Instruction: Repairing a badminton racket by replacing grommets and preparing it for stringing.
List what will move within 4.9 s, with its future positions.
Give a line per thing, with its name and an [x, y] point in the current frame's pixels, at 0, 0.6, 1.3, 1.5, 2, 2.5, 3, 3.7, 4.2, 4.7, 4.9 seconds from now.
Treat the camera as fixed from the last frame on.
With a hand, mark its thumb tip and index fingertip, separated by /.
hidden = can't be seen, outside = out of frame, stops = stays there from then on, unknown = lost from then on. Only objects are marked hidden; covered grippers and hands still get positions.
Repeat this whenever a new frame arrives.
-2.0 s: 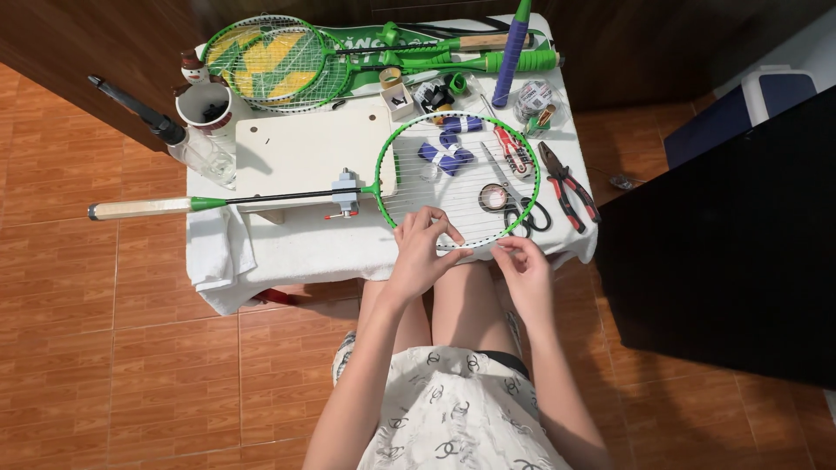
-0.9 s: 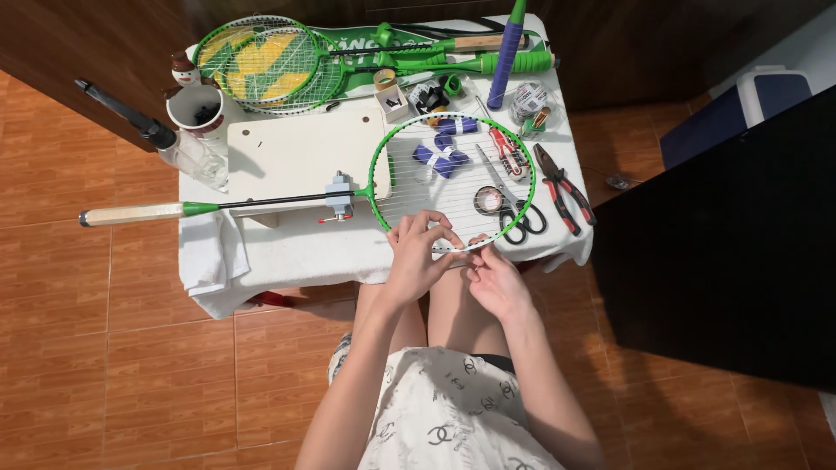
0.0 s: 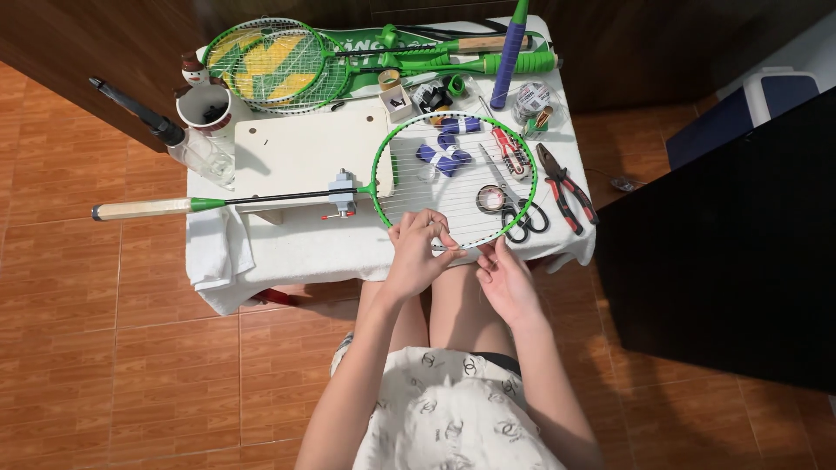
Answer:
red and black pliers: [562, 185] [562, 185] [562, 185] [559, 181] [585, 198] [508, 294] [506, 288] [500, 292] [502, 289] stops
left hand: [464, 257]/[448, 250] [465, 256]/[450, 249] [470, 288]/[487, 283] [434, 271]/[455, 272] [479, 248]/[485, 240] [489, 241]/[491, 238] [491, 240]/[492, 242] [487, 239]/[478, 259] [487, 237]/[477, 256] [483, 250]/[478, 273] [484, 258]/[469, 248]
right hand: [503, 240]/[494, 242] [506, 243]/[497, 242] [485, 297]/[475, 289] [555, 205]/[564, 198] [578, 211]/[578, 222] [514, 310]/[503, 323] [510, 305]/[500, 319] [513, 297]/[495, 313] [515, 287]/[493, 303] stops

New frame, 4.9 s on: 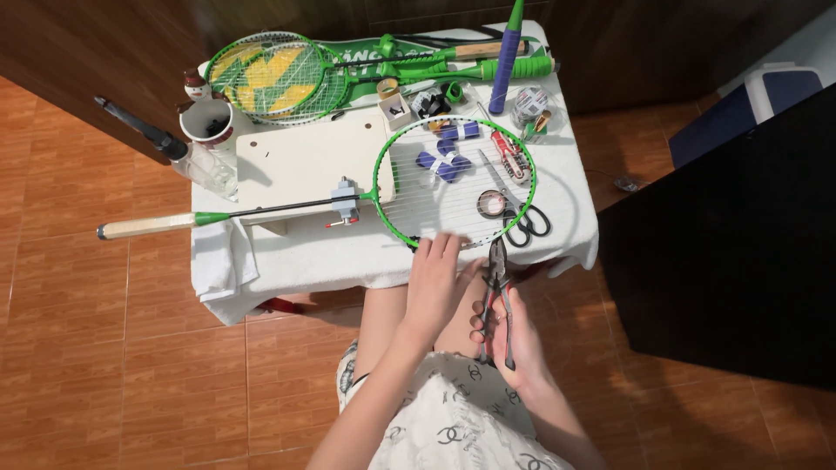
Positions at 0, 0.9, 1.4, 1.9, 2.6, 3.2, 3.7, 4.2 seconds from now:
red and black pliers: [498, 290] [499, 287] [501, 287] [559, 226] [553, 193] stops
black-handled scissors: [516, 209] [516, 209] [516, 209] [516, 209] [512, 203] [528, 309] [441, 297] [443, 277]
left hand: [479, 261]/[464, 252] [480, 250]/[463, 247] [481, 250]/[464, 244] [495, 246]/[483, 230] [481, 261]/[476, 243] [454, 287]/[447, 282] [413, 293]/[408, 290] [404, 293]/[400, 290]
right hand: [515, 288]/[491, 305] [516, 286]/[508, 316] [520, 288]/[499, 307] [556, 242]/[557, 249] [514, 226]/[533, 212] [501, 317]/[498, 315] [434, 294]/[409, 301] [436, 269]/[419, 285]

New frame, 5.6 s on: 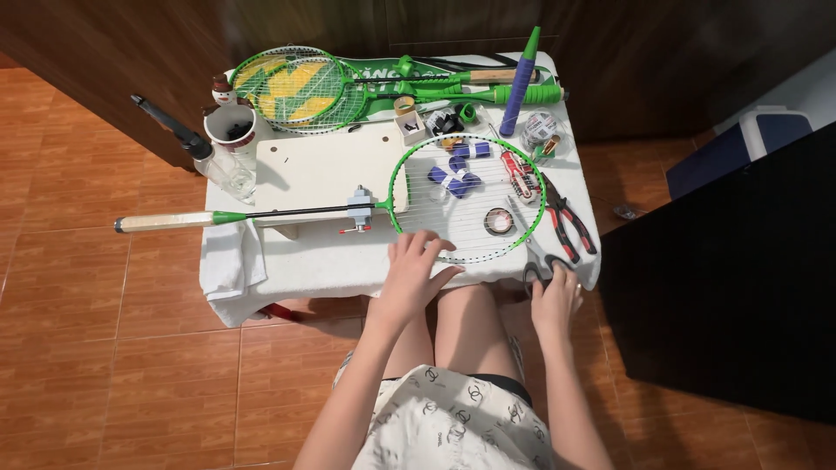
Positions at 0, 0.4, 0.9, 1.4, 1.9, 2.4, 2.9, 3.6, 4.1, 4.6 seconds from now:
left hand: [457, 270]/[448, 246] [467, 267]/[447, 248] [468, 273]/[444, 257] [467, 271]/[447, 249] [466, 271]/[443, 252] [463, 258]/[450, 235] [465, 257]/[441, 248] [441, 228]/[440, 226] [433, 218]/[428, 225] [431, 211]/[425, 235]
right hand: [534, 280]/[556, 262] [538, 248]/[555, 224] [497, 215]/[494, 221] [487, 221]/[491, 238] [491, 213]/[486, 236] [483, 220]/[485, 229] [490, 209]/[486, 235] [478, 213]/[487, 227] [480, 206]/[482, 227] [479, 205]/[475, 218]

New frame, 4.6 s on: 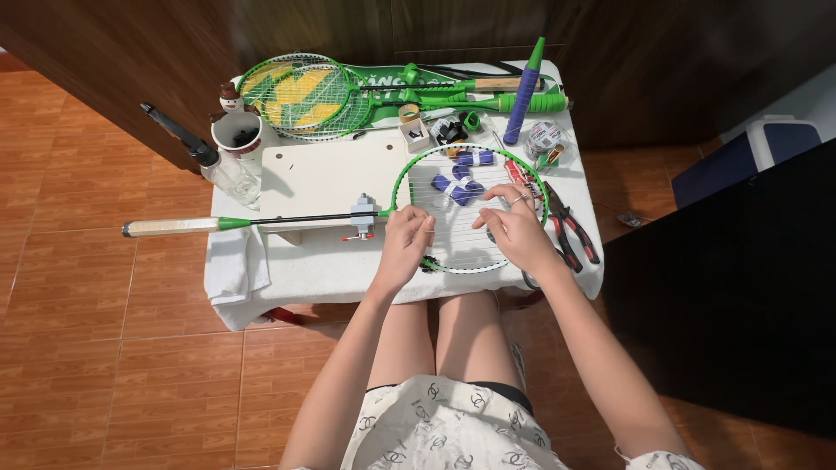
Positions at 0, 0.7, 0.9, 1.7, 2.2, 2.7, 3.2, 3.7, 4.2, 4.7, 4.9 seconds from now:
left hand: [433, 219]/[428, 243] [434, 218]/[432, 244] [428, 214]/[429, 242] [434, 213]/[432, 241] [424, 209]/[433, 238] [430, 207]/[431, 231] [419, 198]/[425, 231] [428, 199]/[439, 214] [411, 190]/[421, 226] [421, 191]/[437, 208] [423, 194]/[436, 218]
right hand: [481, 214]/[477, 227] [492, 202]/[485, 221] [495, 199]/[485, 220] [489, 200]/[488, 220] [485, 205]/[478, 220] [486, 198]/[487, 219] [502, 191]/[491, 204] [470, 189]/[479, 210] [501, 179]/[492, 200] [479, 185]/[485, 205] [489, 176]/[491, 203]

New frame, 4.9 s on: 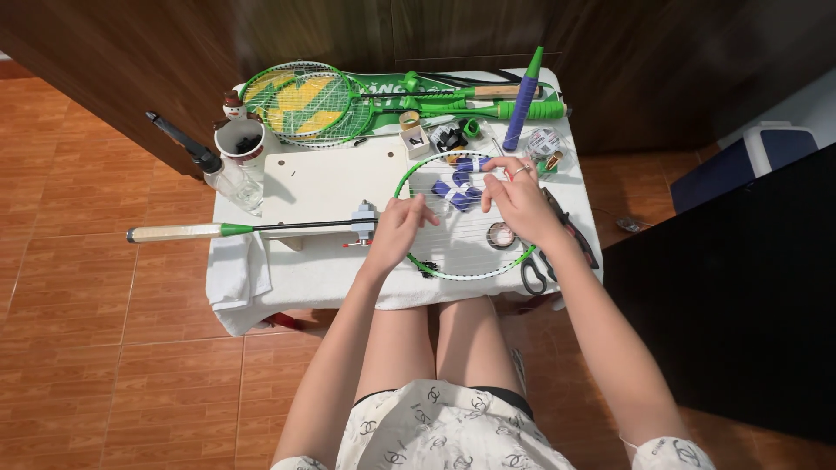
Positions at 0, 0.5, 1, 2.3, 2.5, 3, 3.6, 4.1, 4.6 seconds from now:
left hand: [423, 198]/[435, 222] [406, 193]/[417, 225] [412, 196]/[433, 207] [412, 191]/[434, 195] [419, 189]/[424, 213] [390, 172]/[403, 206] [392, 180]/[410, 194] [398, 189]/[393, 183] [399, 189]/[398, 191]
right hand: [487, 181]/[489, 207] [496, 184]/[485, 204] [453, 190]/[457, 210] [467, 170]/[471, 194] [474, 168]/[478, 195] [496, 162]/[484, 184] [434, 180]/[443, 199] [432, 184]/[445, 194] [416, 186]/[425, 194]

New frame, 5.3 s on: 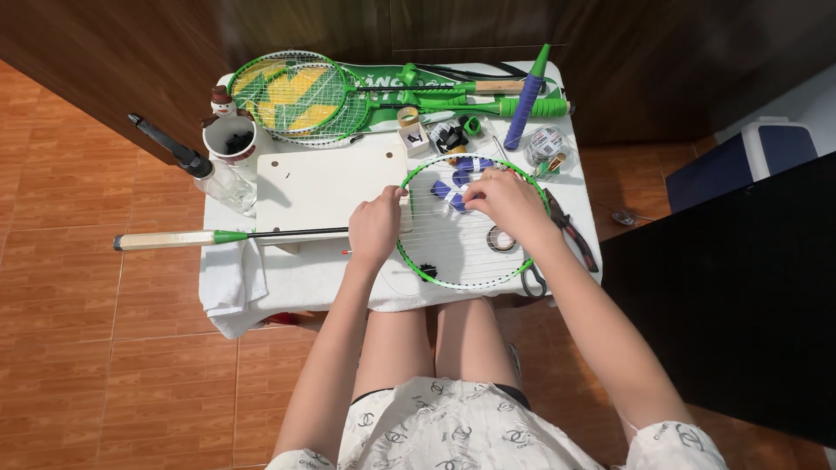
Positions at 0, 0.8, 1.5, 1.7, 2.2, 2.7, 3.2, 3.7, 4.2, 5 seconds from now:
left hand: [398, 195]/[399, 196] [397, 196]/[397, 201] [401, 192]/[394, 213] [400, 192]/[394, 212] [400, 191]/[393, 208] [398, 190]/[393, 206] [399, 191]/[392, 205] [403, 192]/[392, 207] [402, 191]/[392, 206] [401, 192]/[394, 195]
right hand: [467, 208]/[469, 204] [456, 176]/[462, 201] [492, 201]/[495, 195] [483, 193]/[485, 191] [449, 183]/[446, 183] [435, 197]/[436, 191] [471, 184]/[460, 183] [477, 179]/[473, 179] [494, 179]/[495, 182] [460, 175]/[459, 175]

